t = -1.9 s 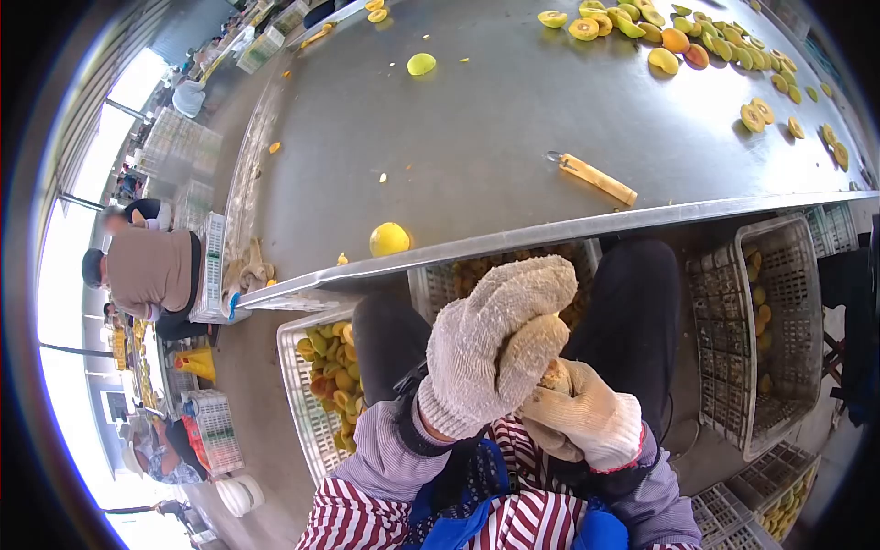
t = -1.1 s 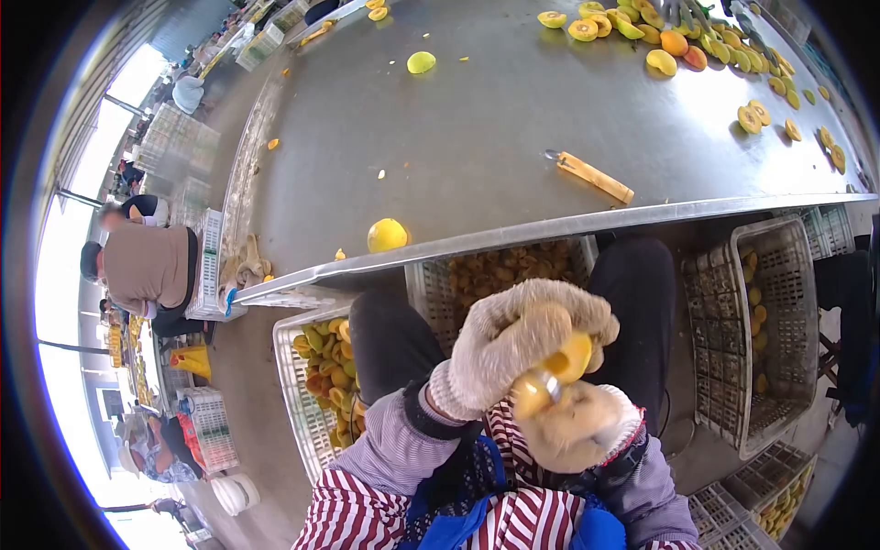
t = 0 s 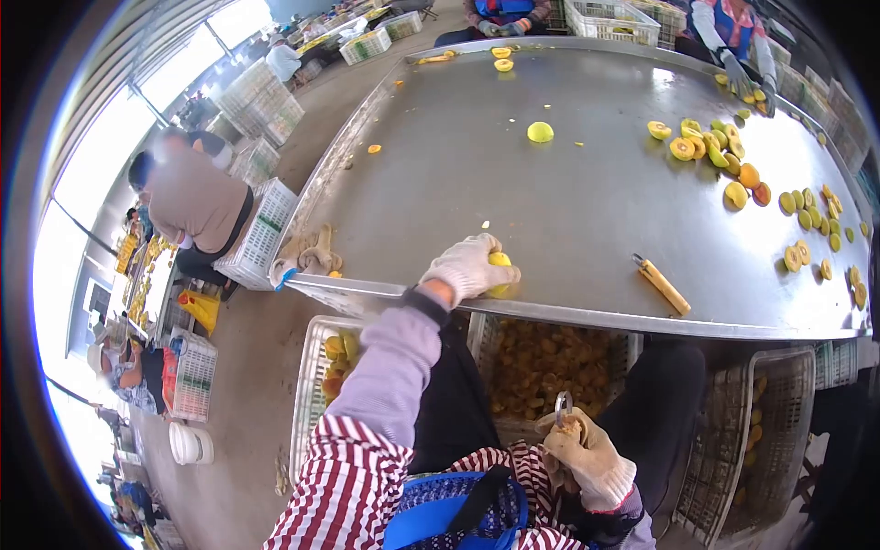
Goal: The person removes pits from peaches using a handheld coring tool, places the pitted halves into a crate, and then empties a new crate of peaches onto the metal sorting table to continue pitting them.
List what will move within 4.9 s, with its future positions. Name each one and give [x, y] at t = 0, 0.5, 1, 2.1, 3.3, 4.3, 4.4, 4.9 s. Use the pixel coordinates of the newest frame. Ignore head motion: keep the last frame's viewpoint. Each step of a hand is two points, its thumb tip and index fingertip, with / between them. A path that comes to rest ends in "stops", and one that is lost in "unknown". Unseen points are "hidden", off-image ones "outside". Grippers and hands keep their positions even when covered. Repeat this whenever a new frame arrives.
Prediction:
coring tool with metal loop: [567, 421] [583, 409] [586, 423] [601, 441] [615, 428] [520, 424] [514, 419] [495, 401]
yellow peach half: [499, 272] [578, 370] [603, 393] [630, 389] [568, 371] hidden hidden hidden
left hand: [515, 271]/[493, 251] [556, 337]/[591, 339] [590, 368]/[608, 372] [637, 406]/[636, 384] [559, 323]/[589, 335] [383, 370]/[376, 367] [387, 374]/[380, 371] [330, 354]/[329, 352]
right hand: [546, 438]/[541, 428] [557, 425]/[576, 413] [561, 436]/[580, 428] [583, 451]/[579, 473] [619, 427]/[616, 446] [511, 438]/[520, 456] [507, 433]/[515, 451] [486, 415]/[496, 434]

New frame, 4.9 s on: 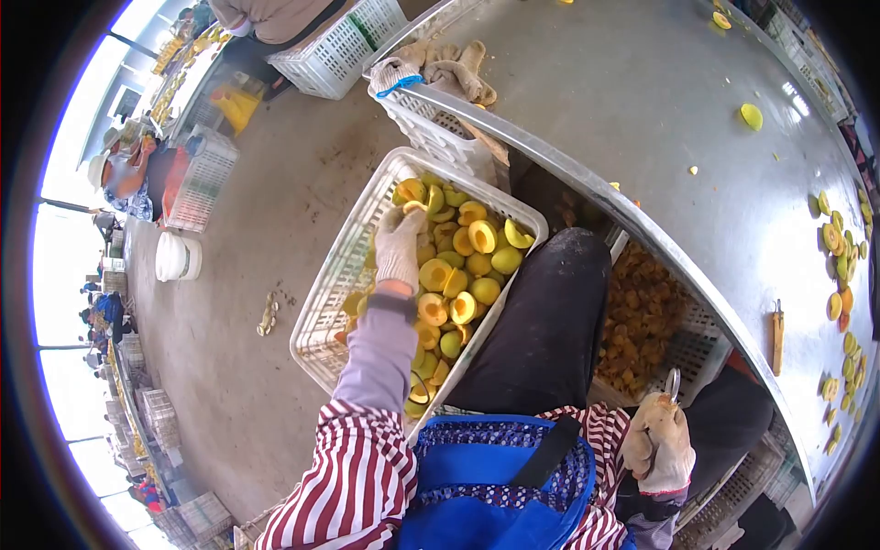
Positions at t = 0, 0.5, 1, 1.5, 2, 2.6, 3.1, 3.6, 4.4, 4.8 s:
coring tool with metal loop: [668, 395] [649, 445] [768, 416] [746, 248] [747, 258] [761, 256] [761, 248] [755, 247] [743, 242] [733, 232]
greenish-yellow peach half: [828, 389] [828, 389] [828, 389] [828, 389] [828, 389] [827, 349] [743, 319] stops
yellow peach half with pit: [833, 390] [833, 390] [833, 390] [833, 390] [833, 390] [817, 328] [696, 329] stops
yellow peach half: [833, 305] [833, 305] [833, 305] [833, 305] [833, 305] [833, 305] [833, 305] [800, 300] [759, 298] [759, 298]
orange peach half: [846, 300] [846, 300] [846, 300] [846, 300] [846, 300] [846, 300] [842, 296] [791, 268] [742, 272] [742, 272]
red-blushed peach half: [842, 321] [842, 321] [842, 321] [842, 321] [842, 321] [842, 321] [810, 286] [766, 250] [708, 254] [708, 254]
golden peach half: hidden hidden hidden [842, 277] [842, 277] [842, 277] [842, 277] [796, 242] [719, 288] [719, 288]
yellow-green peach half: hidden hidden hidden hidden hidden hidden hidden [766, 224] [701, 241] [701, 241]
yellow-green peach half: [824, 203] [824, 203] [824, 203] [824, 203] [824, 203] [824, 203] [824, 203] [810, 182] [750, 215] [750, 215]
small greenish peach half: hidden hidden hidden hidden hidden hidden hidden [838, 211] [838, 211] [782, 180]
yellow peach half: hidden hidden hidden hidden hidden hidden hidden [862, 245] [853, 240] [802, 193]
pale green peach half with pit: hidden hidden [841, 265] [841, 265] [841, 265] [841, 265] [841, 265] [761, 211] [705, 226] [705, 226]
left hand: [424, 211]/[418, 205] [635, 444]/[669, 419] [793, 424]/[804, 380] [769, 254]/[753, 219] [749, 275]/[748, 232] [767, 275]/[756, 239] [766, 267]/[754, 234] [759, 266]/[750, 227] [744, 263]/[738, 223] [737, 253]/[724, 213]
right hand: [656, 409]/[646, 427] [616, 461]/[611, 459] [729, 443]/[713, 438] [806, 379]/[808, 374] [841, 367]/[839, 375] [841, 329]/[842, 331] [851, 285]/[852, 296] [828, 261]/[824, 241] [839, 204]/[843, 200] [809, 191]/[810, 175]

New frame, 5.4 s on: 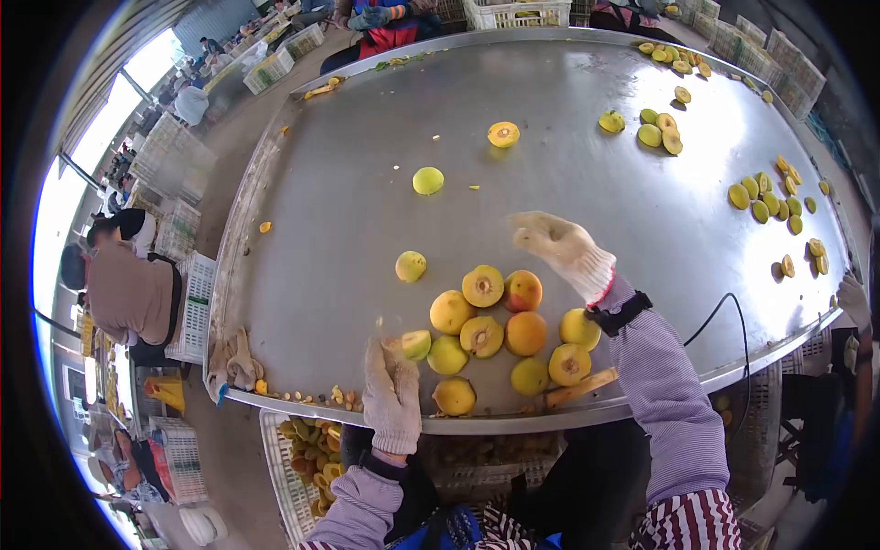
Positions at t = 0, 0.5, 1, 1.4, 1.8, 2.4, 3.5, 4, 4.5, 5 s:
coring tool with metal loop: [389, 355] [395, 359] [390, 359] [413, 375] [508, 535] outside hidden [498, 495] outside outside
yellow-green peach half: [411, 345] [395, 347] [395, 347] [395, 347] [395, 347] [395, 347] [417, 453] [456, 491] [396, 490] [417, 535]
pale green peach half with pit: [483, 286] [462, 286] stops
left hand: [400, 363]/[374, 339] [412, 372]/[376, 342] [407, 378]/[367, 346] [420, 379]/[391, 346] outside/[486, 534] outside [409, 522]/[403, 466] [431, 527]/[440, 480] [323, 515]/[372, 480] outside/[404, 523]
right hand: [516, 248]/[508, 237] [423, 292]/[431, 266] [436, 325]/[428, 316] [462, 421]/[456, 397] [491, 535]/[491, 496] outside/[483, 549] [431, 482]/[432, 438] [477, 508]/[479, 479] outside/[435, 549] outside

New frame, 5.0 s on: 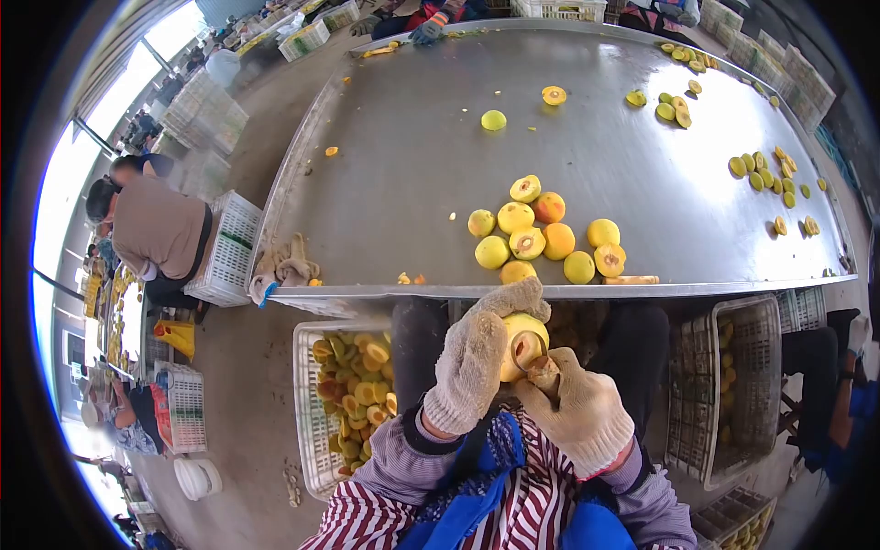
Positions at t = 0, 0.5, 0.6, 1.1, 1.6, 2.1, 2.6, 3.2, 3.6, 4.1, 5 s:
coring tool with metal loop: [542, 370] [547, 379] [541, 379] [557, 376] [570, 384] [573, 383] [580, 386] [592, 383] [578, 393] [581, 395] [582, 353]
yellow-green peach half: [520, 345] [531, 349] [527, 351] [551, 344] [559, 339] [574, 351] [588, 361] [599, 353] [589, 370] [593, 363] [543, 330]
left hand: [490, 320]/[532, 290] [490, 327]/[537, 283] [501, 335]/[526, 302] [565, 321]/[582, 299] [595, 334]/[593, 308] [600, 329]/[593, 317] [609, 346]/[610, 336] [606, 340]/[617, 325] [603, 346]/[604, 339] [586, 330]/[610, 328] [540, 326]/[547, 299]
right hand: [521, 387]/[544, 368] [522, 400]/[535, 398] [518, 399]/[532, 399] [533, 396]/[542, 406] [547, 401]/[554, 423] [550, 402]/[557, 418] [560, 408]/[559, 422] [595, 409]/[578, 420] [564, 420]/[555, 426] [581, 429]/[563, 436] [549, 359]/[553, 362]

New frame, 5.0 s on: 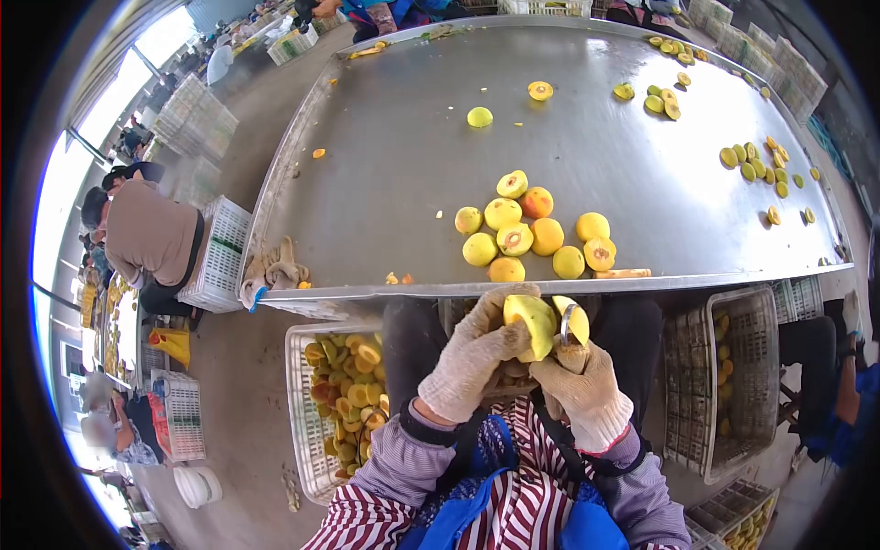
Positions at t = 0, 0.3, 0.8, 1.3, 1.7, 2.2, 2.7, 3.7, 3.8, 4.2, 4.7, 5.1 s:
coring tool with metal loop: [571, 349] [568, 366] [528, 365] [536, 370] [524, 347] [517, 354] [518, 351] [532, 374] [545, 366] [544, 375] [560, 403] [529, 410]
yellow-green peach half: [478, 249] [478, 249] [478, 249] [478, 249] [487, 247] [480, 231] [479, 301] [522, 337] [519, 337] [543, 332] [542, 337] [540, 341]
yellow-green peach half: [529, 326] [469, 314] hidden hidden hidden hidden hidden hidden hidden hidden hidden hidden
left hand: [525, 322]/[533, 294] [466, 315]/[485, 284] [347, 352]/[339, 327] [528, 334]/[530, 317] [479, 254]/[481, 226] [475, 242]/[482, 226] [425, 266]/[483, 255] [511, 318]/[535, 307] [518, 356]/[543, 290] [538, 328]/[549, 298] [587, 375]/[596, 353] [536, 289]/[568, 303]
right hand: [536, 355]/[540, 359] [539, 395]/[536, 392] [514, 385]/[527, 364] [524, 381]/[526, 360] [512, 374]/[509, 350] [503, 376]/[500, 354] [493, 373]/[515, 358] [506, 388]/[533, 370] [513, 384]/[540, 364] [508, 396]/[511, 381] [537, 428]/[539, 436] [515, 451]/[516, 451]

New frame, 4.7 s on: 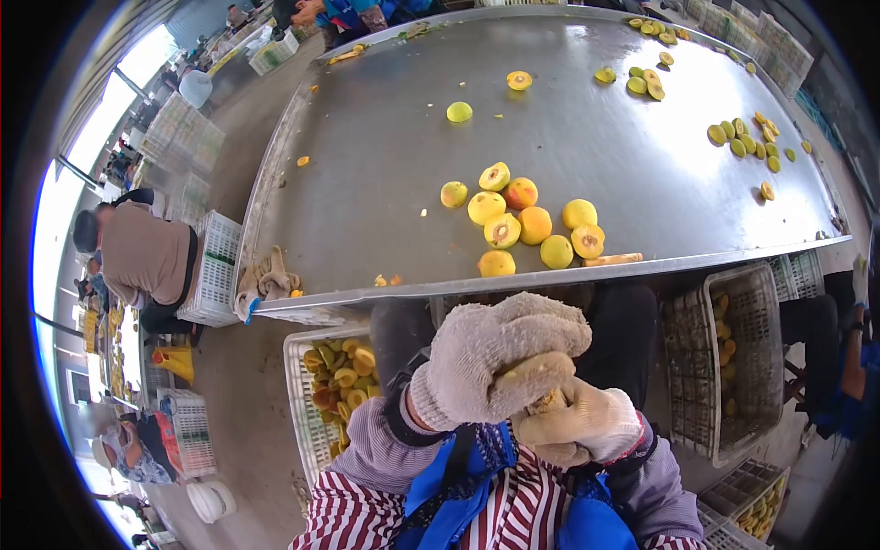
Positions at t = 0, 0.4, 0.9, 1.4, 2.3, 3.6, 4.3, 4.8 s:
coring tool with metal loop: [545, 400] [515, 408] [514, 387] [519, 369] [521, 349] [538, 368] [557, 388] [537, 388]
golden peach half: [496, 264] [496, 264] [496, 264] [492, 264] [500, 319] [532, 329] [515, 312] [505, 304]
left hand: [566, 372]/[576, 348] [509, 285]/[548, 296] [478, 287]/[481, 269] [494, 266]/[486, 246] [457, 286]/[512, 273] [508, 290]/[547, 285] [583, 332]/[582, 326] [487, 260]/[519, 265]
right hand: [520, 427]/[526, 434] [501, 450]/[505, 450] [498, 417]/[507, 415] [495, 387]/[504, 387] [497, 370]/[521, 358] [499, 383]/[513, 372] [539, 420]/[540, 427] [527, 417]/[531, 421]

